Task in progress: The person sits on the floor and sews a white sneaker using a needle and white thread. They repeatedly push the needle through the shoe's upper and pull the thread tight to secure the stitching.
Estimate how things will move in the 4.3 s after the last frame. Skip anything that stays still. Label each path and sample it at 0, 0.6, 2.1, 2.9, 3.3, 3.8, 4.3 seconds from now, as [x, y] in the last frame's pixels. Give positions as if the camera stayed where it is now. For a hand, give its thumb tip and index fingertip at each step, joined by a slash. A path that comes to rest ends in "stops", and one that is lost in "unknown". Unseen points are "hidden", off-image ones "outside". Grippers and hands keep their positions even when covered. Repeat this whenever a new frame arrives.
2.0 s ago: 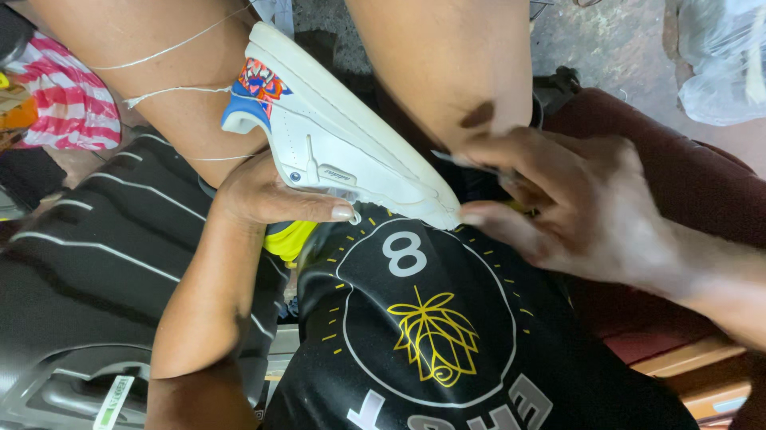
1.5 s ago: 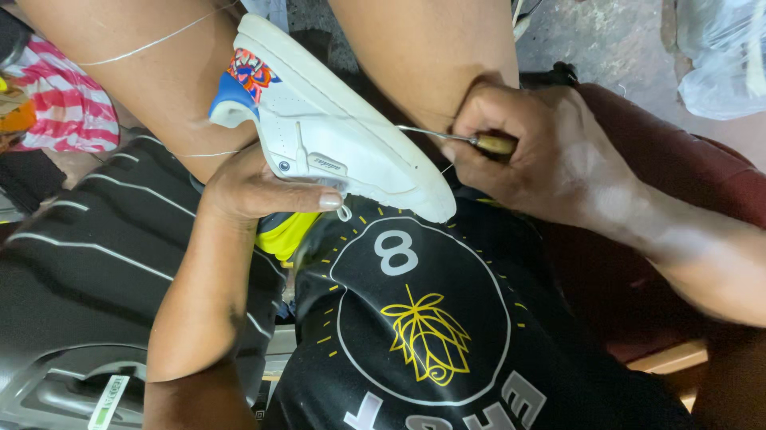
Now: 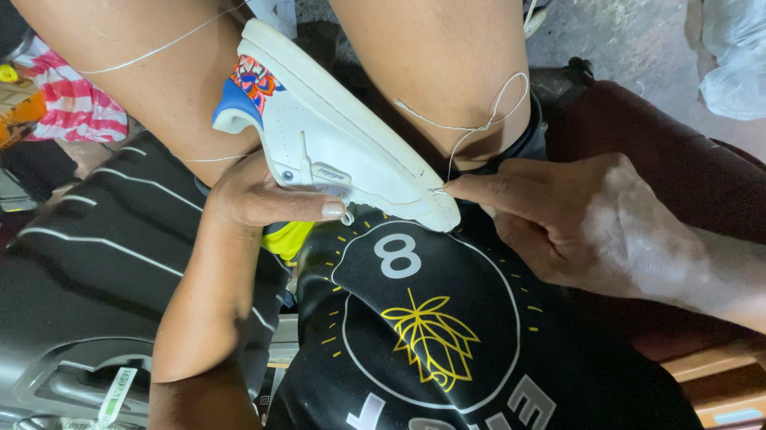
white sneaker with colorful heel: [333, 137] [342, 141] [345, 118] [342, 135] stops
sewing awl with brass-colored handle: [444, 190] [444, 173] [491, 217] [450, 190] [435, 181] hidden hidden
white thread: [485, 125] [485, 125] [521, 122] [204, 167] [213, 171] [224, 169] [222, 172]
left hand: [328, 213]/[347, 156] [304, 231]/[355, 159] [308, 187]/[287, 159] [325, 167]/[324, 157] [341, 164]/[343, 149] [354, 172]/[358, 154] [354, 173]/[361, 153]
right hand: [503, 209]/[459, 180] [497, 229]/[464, 171] [336, 259]/[289, 215] [397, 238]/[373, 186] [477, 191]/[475, 174] [476, 188]/[462, 175] [470, 173]/[475, 167]

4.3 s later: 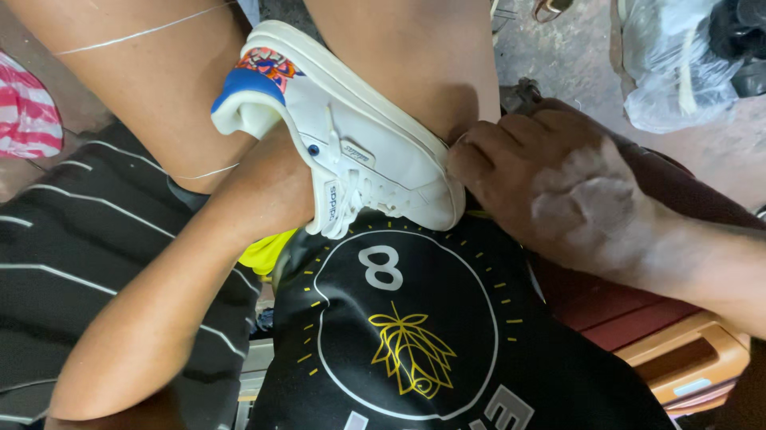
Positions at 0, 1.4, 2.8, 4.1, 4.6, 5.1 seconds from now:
white sneaker with colorful heel: [345, 137] [351, 106] [323, 117] [332, 117] [329, 117] [355, 140]
sewing awl with brass-colored handle: hidden [527, 168] [481, 188] [459, 116] [487, 137] [519, 162]
white thread: [213, 173] [493, 160] [444, 173] [434, 140] [479, 101] [475, 133]
left hand: [355, 172]/[361, 153] [451, 160]/[449, 149] [414, 168]/[452, 104] [464, 215]/[449, 37] [477, 208]/[461, 31] [251, 161]/[254, 133]
right hand: [476, 166]/[479, 160] [502, 216]/[487, 127] [463, 236]/[474, 184] [484, 141]/[494, 135] [585, 157]/[566, 125] [511, 187]/[504, 117]

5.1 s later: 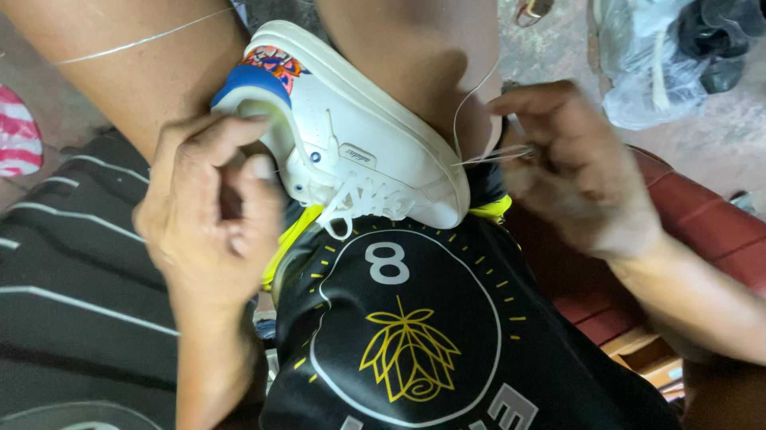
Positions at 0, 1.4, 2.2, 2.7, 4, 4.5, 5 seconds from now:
white sneaker with colorful heel: [353, 137] [345, 140] [345, 136] [339, 135] [350, 131] [310, 141] [308, 140]
sewing awl with brass-colored handle: [517, 153] [468, 168] [477, 173] [470, 177] hidden [452, 149] [423, 184]
white thread: [467, 131] [171, 146] [177, 153] [167, 150] [205, 150] [379, 128] [379, 128]
left hand: [250, 158]/[254, 129] [311, 178]/[304, 155] [295, 165]/[286, 154] [303, 187]/[303, 139] [368, 208]/[374, 143] [330, 195]/[343, 175] [331, 195]/[343, 171]
right hand: [507, 179]/[498, 112] [418, 204]/[435, 137] [459, 206]/[463, 170] [455, 220]/[461, 174] [477, 109]/[473, 144] [489, 169]/[456, 141] [468, 206]/[442, 181]

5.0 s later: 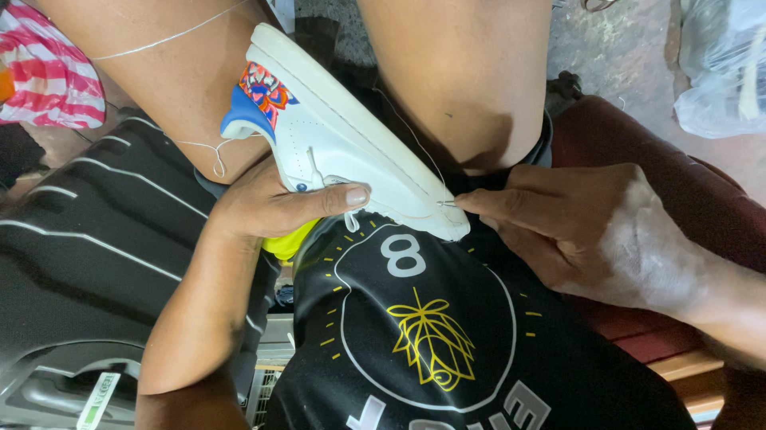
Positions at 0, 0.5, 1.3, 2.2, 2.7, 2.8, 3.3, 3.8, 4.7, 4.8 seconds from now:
white sneaker with colorful heel: [341, 143] [340, 141] [352, 145] [351, 145] [360, 145] [358, 146] [358, 125] [351, 143] [362, 144] [362, 142]
sewing awl with brass-colored handle: [452, 203] [453, 199] [460, 185] [471, 188] [478, 189] [488, 198] [492, 213] [492, 213] [463, 186] hidden
white thread: [413, 137] [413, 137] [413, 137] [413, 137] [258, 196] [210, 170] [310, 191] [202, 182] [236, 172] [239, 170]
left hand: [359, 201]/[374, 175] [360, 200]/[375, 174] [371, 201]/[388, 182] [379, 212]/[398, 187] [234, 193]/[241, 187] [128, 173]/[142, 176] [298, 193]/[279, 189] [315, 172]/[313, 160] [372, 181]/[372, 150] [374, 186]/[375, 148]
right hand: [499, 226]/[473, 199] [504, 224]/[467, 188] [518, 229]/[480, 186] [483, 203]/[499, 199] [471, 201]/[490, 181] [481, 219]/[482, 156] [376, 254]/[352, 231] [367, 287]/[354, 269] [498, 205]/[482, 180] [499, 203]/[482, 180]

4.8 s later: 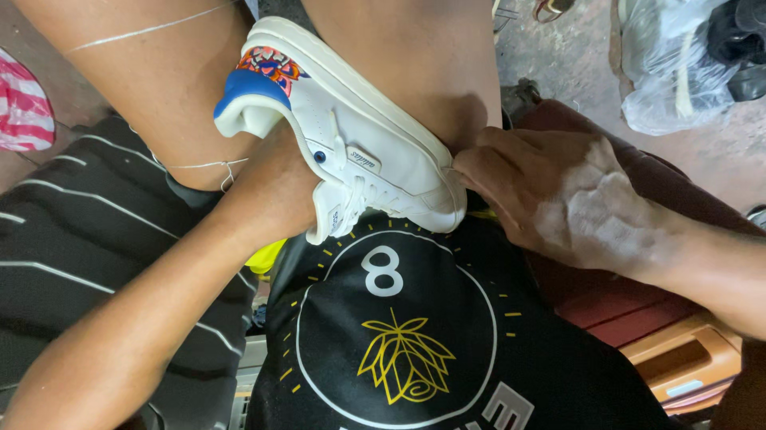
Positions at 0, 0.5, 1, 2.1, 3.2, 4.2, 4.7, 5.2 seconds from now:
white sneaker with colorful heel: [347, 135] [352, 135] [349, 136] [344, 107] [332, 131] [324, 114] [329, 123] [327, 117]
sewing awl with brass-colored handle: hidden hidden hidden hidden [452, 182] [458, 173] [465, 170] [471, 168]
white thread: [218, 167] [221, 159] [202, 163] [483, 159] [205, 179] [194, 175] [207, 167] [205, 178]
left hand: [361, 180]/[360, 142] [354, 179]/[357, 158] [359, 190]/[370, 143] [459, 195]/[465, 150] [360, 216]/[364, 197] [466, 236]/[450, 72] [473, 229]/[445, 57] [402, 198]/[411, 139]
right hand: [487, 188]/[471, 165] [487, 177]/[490, 172] [477, 199]/[537, 169] [521, 165]/[591, 156] [441, 184]/[430, 165] [428, 211]/[458, 174] [694, 20]/[704, 9] [513, 184]/[489, 131]

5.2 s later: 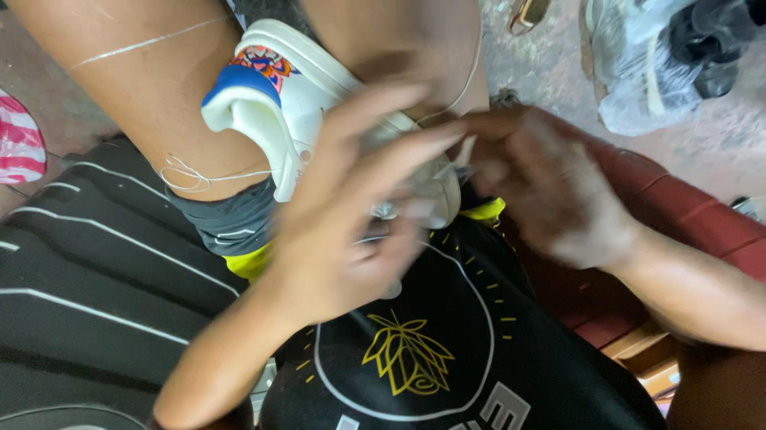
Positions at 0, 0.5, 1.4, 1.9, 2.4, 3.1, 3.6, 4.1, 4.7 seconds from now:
white sneaker with colorful heel: [317, 113] [341, 134] [329, 141] [335, 139] [339, 136] [334, 144] [335, 144] [331, 136] [341, 149]
sewing awl with brass-colored handle: [458, 158] [465, 156] [454, 154] [463, 160] [443, 152] [371, 144] [350, 114] [487, 111] [390, 126]
white thread: [201, 179] [193, 170] [177, 138] [166, 117] [183, 113] [167, 117] [158, 119] [158, 116] [172, 112]
left hand: [393, 190]/[397, 129] [257, 184]/[223, 215] unknown
right hand: [498, 173]/[471, 126] [418, 203]/[433, 128] [410, 197]/[420, 131] [431, 211]/[426, 116] [448, 191]/[439, 111] [405, 128]/[359, 100] [398, 122]/[363, 85] [499, 122]/[471, 111] [402, 124]/[369, 90]

